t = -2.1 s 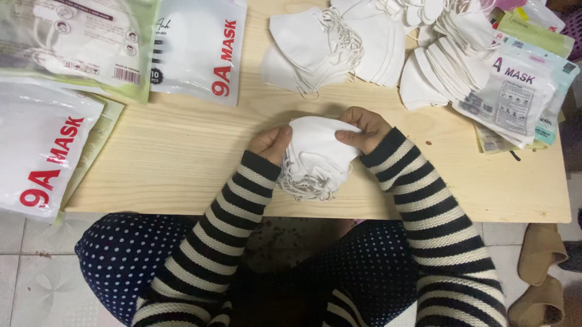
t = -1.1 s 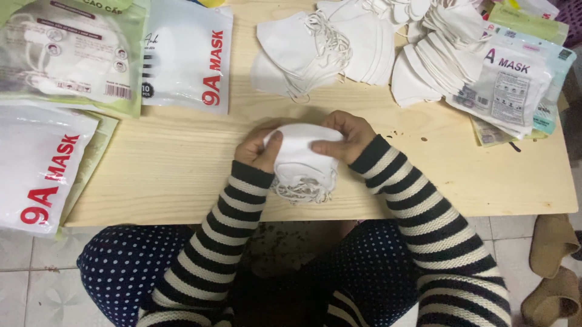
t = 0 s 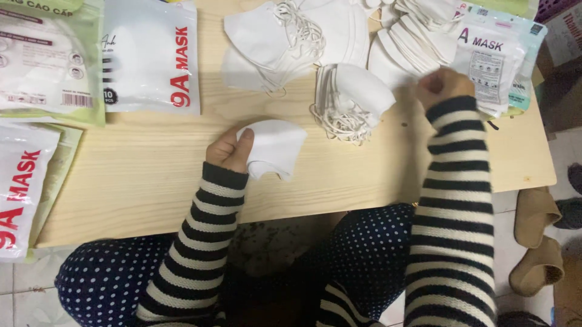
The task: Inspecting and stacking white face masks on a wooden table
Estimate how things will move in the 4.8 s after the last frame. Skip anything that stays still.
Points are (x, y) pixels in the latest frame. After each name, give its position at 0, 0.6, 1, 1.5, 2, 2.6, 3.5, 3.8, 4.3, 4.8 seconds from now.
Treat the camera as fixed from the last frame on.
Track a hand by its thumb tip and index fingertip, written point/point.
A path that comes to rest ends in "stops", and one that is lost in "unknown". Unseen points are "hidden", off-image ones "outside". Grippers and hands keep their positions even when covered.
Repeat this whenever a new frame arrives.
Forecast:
bunch of folded white masks: (273, 147) (273, 150) (274, 153) (275, 151) (266, 158) (270, 158) (283, 157) (283, 156) (277, 152) (262, 157)
folded white mask: hidden hidden (358, 87) (356, 85) (292, 151) (286, 154) hidden hidden hidden hidden
few folded white masks: hidden hidden hidden hidden hidden hidden (353, 88) (352, 88) (353, 98) (295, 151)
left hand: (249, 132)/(258, 128) (247, 130)/(255, 132) (251, 132)/(258, 133) (249, 130)/(258, 132) (257, 130)/(269, 133) (258, 134)/(273, 142) (259, 135)/(269, 134) (256, 134)/(266, 135) (251, 131)/(259, 129) (247, 128)/(261, 131)
right hand: (421, 84)/(424, 89) (426, 130)/(427, 126) (363, 90)/(383, 70) (367, 75)/(373, 66) (292, 135)/(298, 126) (287, 139)/(293, 131) (352, 97)/(374, 71) (355, 89)/(372, 75) (371, 79)/(384, 68) (301, 131)/(304, 114)

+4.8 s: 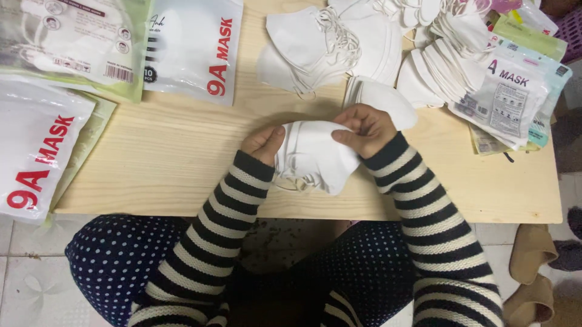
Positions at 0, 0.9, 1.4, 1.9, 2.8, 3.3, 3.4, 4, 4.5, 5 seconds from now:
bunch of folded white masks: (291, 156) (293, 159) (304, 164) (314, 159) (301, 155) (303, 163) (306, 163) (310, 159) (309, 158) (295, 156)
folded white mask: hidden hidden hidden (381, 102) (351, 134) (313, 152) (312, 155) hidden hidden hidden
few folded white masks: hidden hidden hidden hidden hidden hidden hidden (379, 101) (379, 105) (347, 146)
left hand: (281, 126)/(293, 131) (281, 128)/(292, 140) (296, 135)/(305, 142) (291, 133)/(300, 133) (283, 128)/(294, 131) (286, 129)/(298, 143) (288, 130)/(300, 144) (284, 138)/(291, 143) (295, 131)/(298, 135) (287, 126)/(294, 126)
right hand: (331, 136)/(336, 120) (329, 137)/(334, 128) (317, 139)/(323, 129) (378, 113)/(402, 88) (349, 126)/(361, 110) (312, 147)/(323, 136) (310, 150)/(320, 139) (380, 115)/(399, 92) (385, 107)/(400, 96) (362, 139)/(371, 103)

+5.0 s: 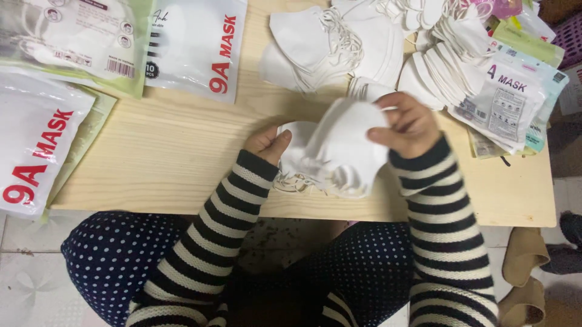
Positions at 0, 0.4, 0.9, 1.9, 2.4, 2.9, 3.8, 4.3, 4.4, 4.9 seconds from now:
bunch of folded white masks: (296, 154) (295, 162) (298, 163) (312, 154) (316, 158) (314, 155) (313, 155) (312, 157) (312, 156) (308, 154)
few folded white masks: (348, 145) (321, 155) (323, 139) hidden hidden hidden hidden hidden hidden hidden
folded white mask: hidden hidden hidden hidden hidden hidden hidden (381, 105) (380, 104) (378, 121)
left hand: (288, 124)/(295, 124) (288, 123)/(302, 127) (286, 121)/(299, 133) (286, 136)/(282, 102) (294, 144)/(307, 131) (292, 139)/(304, 131) (294, 130)/(298, 133) (290, 132)/(298, 133) (289, 134)/(295, 133) (282, 134)/(288, 133)
right hand: (364, 139)/(373, 102) (328, 143)/(331, 128) (335, 123)/(341, 114) (379, 98)/(391, 88) (376, 113)/(409, 81) (408, 89)/(413, 86) (377, 103)/(402, 80) (372, 113)/(397, 92) (373, 112)/(397, 88) (392, 100)/(405, 91)

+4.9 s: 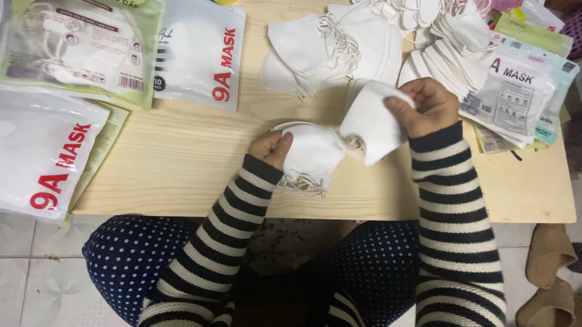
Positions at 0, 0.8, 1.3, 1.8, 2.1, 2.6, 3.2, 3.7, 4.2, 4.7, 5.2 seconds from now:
folded white mask: (375, 120) (316, 162) hidden hidden hidden hidden hidden hidden hidden hidden hidden
folded white mask: hidden hidden hidden hidden (379, 104) (379, 109) (320, 159) hidden hidden hidden hidden
left hand: (284, 137)/(289, 137) (296, 133)/(305, 148) (286, 138)/(294, 142) (287, 139)/(294, 141) (287, 140)/(292, 142) (293, 135)/(300, 137) (290, 133)/(300, 140) (295, 140)/(299, 140) (297, 142)/(300, 129) (291, 145)/(302, 138) (291, 141)/(302, 132)
right hand: (387, 99)/(399, 90) (312, 143)/(319, 134) (375, 115)/(396, 85) (371, 117)/(398, 88) (371, 115)/(397, 87) (392, 91)/(394, 88) (322, 135)/(325, 128) (366, 104)/(370, 92) (374, 113)/(398, 93) (376, 112)/(399, 90) (400, 87)/(407, 85)

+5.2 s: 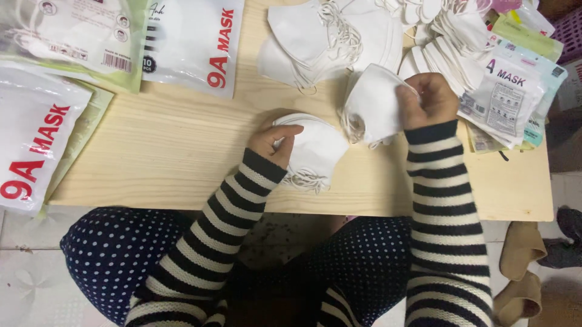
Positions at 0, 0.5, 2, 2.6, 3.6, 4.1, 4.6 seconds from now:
folded white mask: (378, 103) (320, 154) hidden hidden hidden hidden hidden
folded white mask: hidden hidden hidden hidden (379, 101) (381, 103) (349, 134)
right hand: (403, 83)/(409, 82) (323, 133)/(328, 124) (333, 135)/(342, 120) (352, 107)/(359, 98) (375, 111)/(397, 87) (397, 96)/(406, 92) (361, 117)/(366, 110)

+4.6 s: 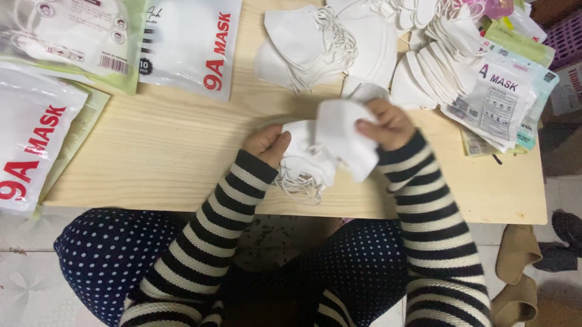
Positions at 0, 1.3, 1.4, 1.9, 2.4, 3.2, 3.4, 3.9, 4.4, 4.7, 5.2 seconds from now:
bunch of folded white masks: (305, 159) (316, 159) (316, 158) (316, 159) (316, 159) (306, 161) (307, 161) (316, 161) (316, 162) (316, 162) (301, 166)
folded white mask: hidden hidden hidden (370, 108) (381, 103) (319, 158) (320, 160) hidden hidden hidden hidden
few folded white masks: hidden hidden hidden hidden hidden hidden hidden (368, 114) (367, 115) (370, 111) (331, 162)
left hand: (286, 133)/(293, 131) (291, 133)/(298, 132) (287, 136)/(292, 135) (294, 132)/(299, 131) (294, 131)/(299, 134) (289, 129)/(298, 133) (298, 138)/(302, 134) (297, 136)/(301, 134) (299, 136)/(303, 133) (298, 136)/(303, 134) (292, 134)/(300, 134)
right hand: (358, 120)/(363, 113) (370, 108)/(384, 94) (367, 120)/(385, 96) (364, 121)/(383, 109) (396, 94)/(404, 89) (314, 138)/(318, 122) (312, 134)/(316, 114) (366, 115)/(389, 93) (384, 102)/(392, 95) (397, 96)/(402, 89) (337, 133)/(337, 118)

